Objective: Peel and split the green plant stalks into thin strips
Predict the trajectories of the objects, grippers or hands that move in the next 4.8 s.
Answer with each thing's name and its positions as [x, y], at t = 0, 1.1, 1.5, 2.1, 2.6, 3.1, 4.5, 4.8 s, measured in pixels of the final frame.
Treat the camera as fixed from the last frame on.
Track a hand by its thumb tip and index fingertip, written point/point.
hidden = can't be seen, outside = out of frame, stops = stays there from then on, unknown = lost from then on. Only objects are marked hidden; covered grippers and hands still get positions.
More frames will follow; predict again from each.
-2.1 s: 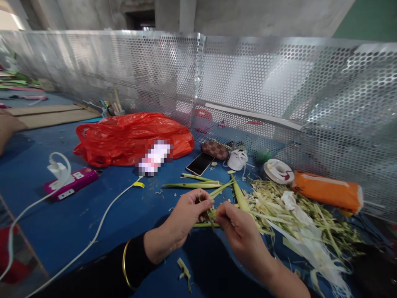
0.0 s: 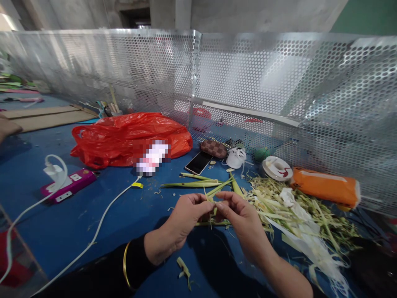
small woven green stalk piece: [212, 210] [218, 210] [218, 211] [216, 207] [215, 223] [213, 274] [213, 283] [213, 281]
left hand: [217, 204]/[213, 207] [221, 214]/[222, 216] [220, 216]/[224, 216] [221, 204]/[219, 204] [216, 214]/[219, 223] [196, 269]/[204, 256] [212, 265]/[211, 266] [213, 248]/[212, 249]
right hand: [216, 202]/[215, 200] [224, 203]/[221, 209] [218, 203]/[223, 212] [223, 206]/[215, 199] [218, 223]/[221, 229] [219, 269]/[220, 273] [219, 262]/[216, 267] [216, 258]/[220, 274]

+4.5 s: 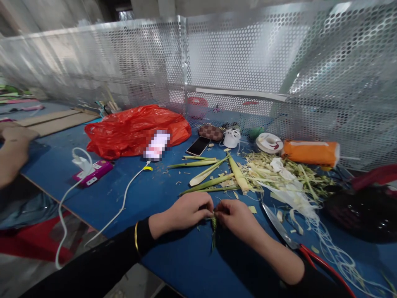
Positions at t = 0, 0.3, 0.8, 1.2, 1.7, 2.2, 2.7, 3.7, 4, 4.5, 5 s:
small woven green stalk piece: [214, 225] [214, 224] [215, 226] [215, 225] [216, 219] [217, 223] [219, 228] [221, 232] [222, 230] [221, 231] [221, 236]
left hand: [212, 213]/[212, 215] [213, 203]/[211, 204] [214, 202]/[212, 203] [217, 205]/[215, 207] [216, 211]/[217, 212] [219, 214]/[219, 215] [222, 212]/[219, 213] [223, 220]/[224, 218] [222, 222]/[222, 219] [220, 221]/[223, 226] [225, 224]/[228, 220]
right hand: [219, 214]/[216, 217] [216, 211]/[219, 220] [219, 214]/[218, 213] [229, 216]/[227, 221] [219, 203]/[222, 209] [215, 200]/[220, 208] [223, 215]/[223, 216] [227, 225]/[229, 232] [229, 226]/[226, 216] [227, 228]/[223, 212] [228, 229]/[222, 213]

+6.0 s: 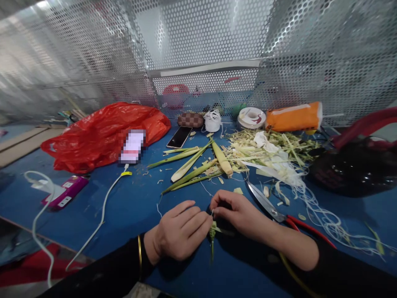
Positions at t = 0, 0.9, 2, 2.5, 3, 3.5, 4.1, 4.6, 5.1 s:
small woven green stalk piece: [213, 231] [217, 235] [208, 226] [207, 225] [208, 228] [210, 221] [210, 216] stops
left hand: [205, 228]/[213, 221] [209, 247]/[214, 241] [212, 212]/[211, 215] [213, 207]/[211, 207] [219, 210]/[216, 215] [213, 204]/[212, 207] [213, 206]/[211, 203] [213, 210]/[211, 204] [206, 203]/[210, 200]
right hand: [216, 211]/[214, 213] [216, 207]/[220, 203] [215, 194]/[224, 198] [211, 197]/[215, 202] [212, 194]/[212, 196] [212, 207]/[218, 213] [217, 205]/[220, 212] [215, 209]/[208, 193] [215, 214]/[206, 196]

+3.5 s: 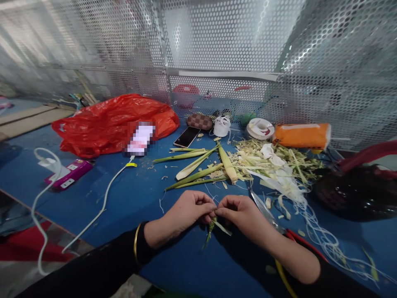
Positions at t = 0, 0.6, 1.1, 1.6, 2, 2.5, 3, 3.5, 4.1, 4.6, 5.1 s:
small woven green stalk piece: [212, 223] [213, 218] [213, 218] [212, 217] [209, 218] [212, 216] [212, 215] [212, 217] [215, 213] [217, 213] [212, 220]
left hand: [217, 207]/[216, 210] [218, 209]/[214, 206] [216, 212]/[214, 206] [210, 205]/[214, 203] [209, 205]/[213, 206] [208, 205]/[215, 206] [211, 205]/[217, 204] [211, 205]/[217, 207] [208, 211]/[211, 215] [211, 220]/[214, 226] [215, 201]/[211, 207]
right hand: [216, 210]/[221, 216] [221, 209]/[223, 216] [218, 212]/[214, 196] [217, 218]/[211, 199] [217, 214]/[210, 202] [220, 204]/[214, 205] [220, 203]/[219, 208] [222, 201]/[221, 209] [224, 198]/[224, 206] [225, 199]/[225, 203] [220, 195]/[221, 203]

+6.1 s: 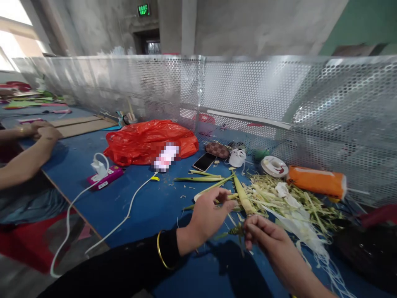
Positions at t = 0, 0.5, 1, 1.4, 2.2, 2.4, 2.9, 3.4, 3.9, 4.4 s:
small woven green stalk piece: [236, 231] [220, 211] [216, 208] [217, 209] [222, 217] [221, 214] [221, 214] [222, 212] [217, 208] [211, 203]
left hand: [237, 205]/[233, 199] [227, 216]/[225, 210] [221, 209]/[221, 208] [223, 207]/[221, 204] [227, 217]/[225, 213] [224, 214]/[223, 212] [226, 213]/[225, 209] [225, 212]/[222, 213] [223, 210]/[220, 207] [220, 203]/[218, 204]
right hand: [243, 221]/[244, 232] [229, 204]/[228, 211] [229, 207]/[227, 207] [230, 208]/[229, 218] [228, 210]/[229, 220] [226, 209]/[226, 216] [227, 208]/[228, 215] [228, 207]/[229, 215] [224, 210]/[225, 218] [249, 212]/[246, 211]

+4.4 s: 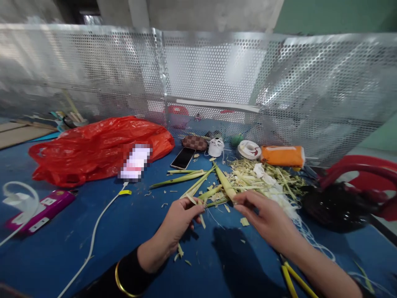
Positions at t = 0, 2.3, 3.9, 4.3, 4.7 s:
scissors with red and yellow handles: [281, 257] hidden hidden [238, 233] [236, 238]
left hand: [207, 205]/[205, 206] [203, 205]/[201, 197] [205, 200]/[200, 196] [204, 203]/[204, 203] [207, 211]/[209, 214]

